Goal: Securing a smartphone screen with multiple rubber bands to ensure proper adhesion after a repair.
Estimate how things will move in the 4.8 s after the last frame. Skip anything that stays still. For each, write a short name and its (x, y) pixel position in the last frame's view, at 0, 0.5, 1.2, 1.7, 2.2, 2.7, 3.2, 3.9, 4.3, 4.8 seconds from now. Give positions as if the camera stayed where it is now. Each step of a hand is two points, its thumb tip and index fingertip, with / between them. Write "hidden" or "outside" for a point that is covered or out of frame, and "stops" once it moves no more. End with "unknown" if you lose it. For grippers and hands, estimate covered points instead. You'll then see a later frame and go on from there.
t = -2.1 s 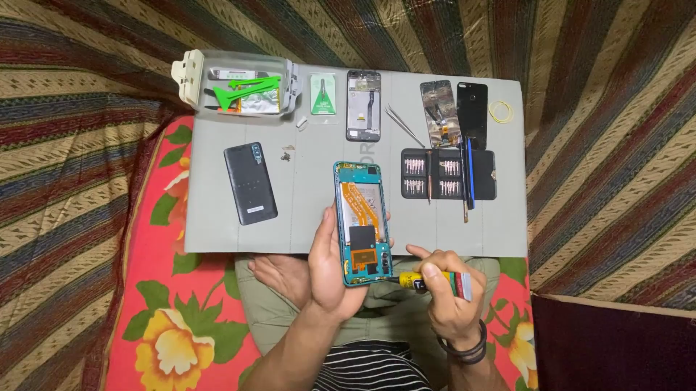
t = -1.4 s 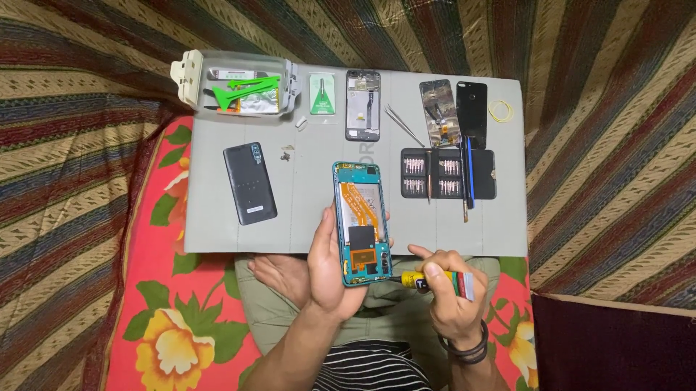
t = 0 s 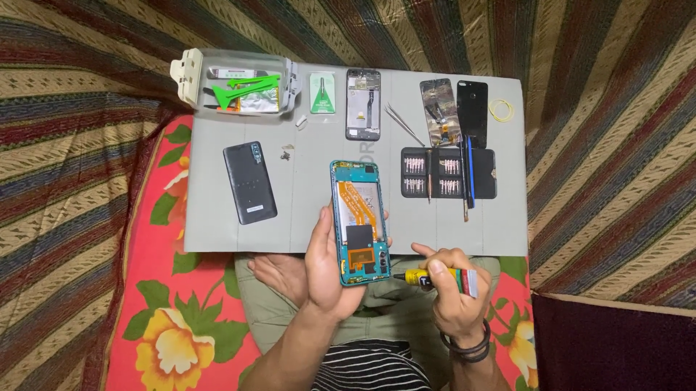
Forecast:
teal smartphone body: (360, 223) (363, 223) (371, 230) (348, 200) (356, 193) (358, 190) (361, 192) (369, 196) stops
yellow glue tube: (435, 279) (436, 278) (446, 250) (408, 209) (403, 206) (399, 205) (399, 203) (394, 198) stops
left hand: (326, 214)/(358, 187) (326, 213)/(359, 188) (326, 211)/(367, 193) (330, 179)/(327, 168) (348, 183)/(327, 169) (349, 184)/(322, 169) (353, 188)/(322, 168) (366, 213)/(337, 169) (357, 214)/(339, 170) (342, 183)/(326, 151)
right hand: (436, 264)/(423, 270) (436, 263)/(423, 269) (445, 249)/(441, 234) (419, 207)/(410, 195) (414, 207)/(403, 195) (410, 211)/(400, 197) (406, 212)/(401, 195) (401, 202)/(392, 191) stops

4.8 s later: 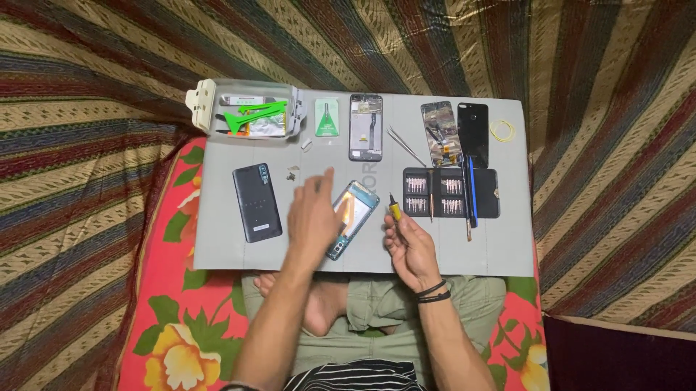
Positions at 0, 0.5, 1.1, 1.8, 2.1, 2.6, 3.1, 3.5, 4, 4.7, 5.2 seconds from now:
yellow glue tube: (397, 214) (395, 212) (403, 214) (422, 236) (423, 239) (423, 243) (422, 243) (423, 244) (424, 245) (422, 245) (421, 250)
small white glue cap: (307, 144) hidden hidden (371, 220) (373, 228) (374, 229) (374, 230) (375, 231) (375, 236) (375, 237) (379, 243)
left hand: (344, 201)/(330, 172) (311, 150)/(311, 138) (325, 148)/(327, 139) (369, 226)/(373, 213) (372, 233)/(377, 224) (372, 233)/(378, 227) (372, 234)/(378, 228) (370, 234)/(378, 229) (368, 244)/(375, 232) (371, 246)/(375, 233) (373, 252)/(379, 239)
right hand: (404, 219)/(394, 208) (402, 216)/(393, 203) (407, 214)/(401, 202) (410, 238)/(410, 219) (409, 242)/(409, 222) (408, 242)/(408, 224) (408, 243)/(408, 226) (409, 243)/(407, 225) (412, 257)/(412, 230) (410, 256)/(414, 233) (408, 262)/(409, 237)

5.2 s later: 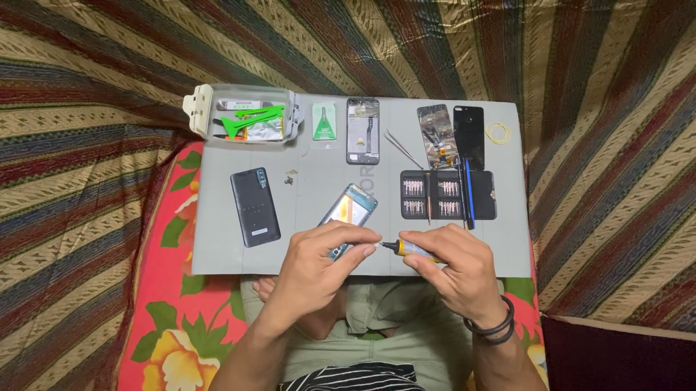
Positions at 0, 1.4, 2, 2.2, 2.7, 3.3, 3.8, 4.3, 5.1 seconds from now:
yellow glue tube: (416, 251) (406, 237) (407, 234) (404, 235) (405, 236) (406, 244) (406, 246) (389, 245) (406, 143)
small white glue cap: (375, 244) hidden hidden (373, 228) (374, 228) (375, 235) (378, 242) (369, 241) (394, 129)
left hand: (369, 253)/(375, 240) (373, 238)/(381, 225) (364, 237)/(383, 219) (367, 228)/(372, 228) (368, 223)/(372, 224) (376, 247)/(381, 214) (377, 240)/(382, 237) (365, 241)/(370, 235) (281, 231)/(237, 207)
right hand: (404, 262)/(404, 238) (394, 240)/(394, 228) (395, 236)/(395, 226) (394, 239)/(393, 227) (394, 239)/(394, 227) (396, 242)/(390, 234) (394, 245)/(390, 233) (388, 241)/(377, 240) (402, 148)/(408, 134)

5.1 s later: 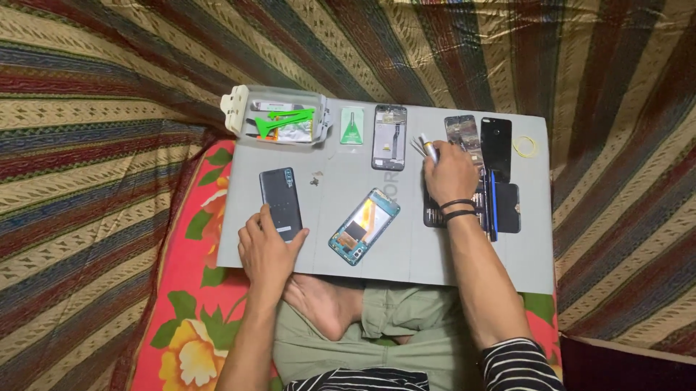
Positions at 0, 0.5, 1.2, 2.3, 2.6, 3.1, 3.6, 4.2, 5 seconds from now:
teal smartphone body: (364, 226) (364, 226) (364, 226) (366, 230) (367, 231) (367, 225) (357, 218) (366, 219) (386, 236)
phone back cover, blue outside and black inside: (281, 204) (275, 199) (383, 208) (400, 186) (403, 187) (416, 194) (418, 211) (435, 230) (393, 241)
left hand: (306, 232)/(266, 206) (289, 228)/(248, 196) (383, 256)/(348, 196) (349, 268)/(324, 233) (350, 268)/(328, 232) (339, 250)/(319, 220) (302, 223)/(307, 195) (311, 224)/(339, 196) (357, 235)/(373, 216)
right hand: (429, 160)/(436, 147) (418, 168)/(426, 152) (382, 231)/(377, 178) (385, 198)/(403, 179) (390, 197)/(407, 181) (404, 199)/(416, 187) (414, 213)/(416, 200) (436, 233)/(431, 215) (378, 264)/(396, 228)

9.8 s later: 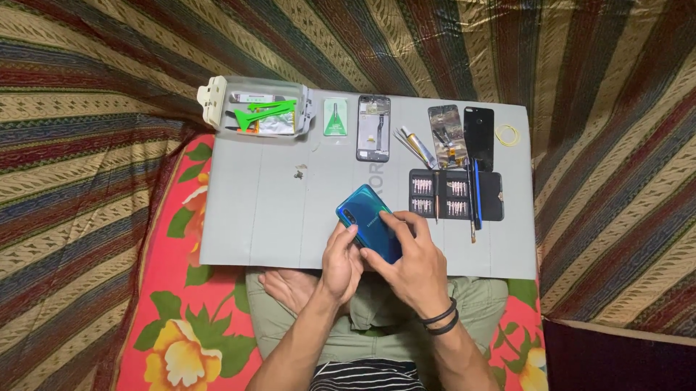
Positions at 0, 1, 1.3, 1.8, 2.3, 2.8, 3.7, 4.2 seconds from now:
teal smartphone body: (373, 229) (373, 236) (377, 243) (380, 243) (381, 242) (380, 241) (382, 226) (379, 221)
left hand: (353, 228)/(364, 208) (352, 227)/(360, 213) (352, 228)/(362, 217) (354, 228)/(365, 218) (375, 249)/(370, 219) stops
right hand: (361, 252)/(383, 215) (370, 247)/(389, 213) (398, 233)/(393, 226) (395, 235)/(392, 229) (397, 232)/(394, 228) (397, 232)/(397, 228) (403, 237)/(401, 222) (397, 246)/(400, 217)

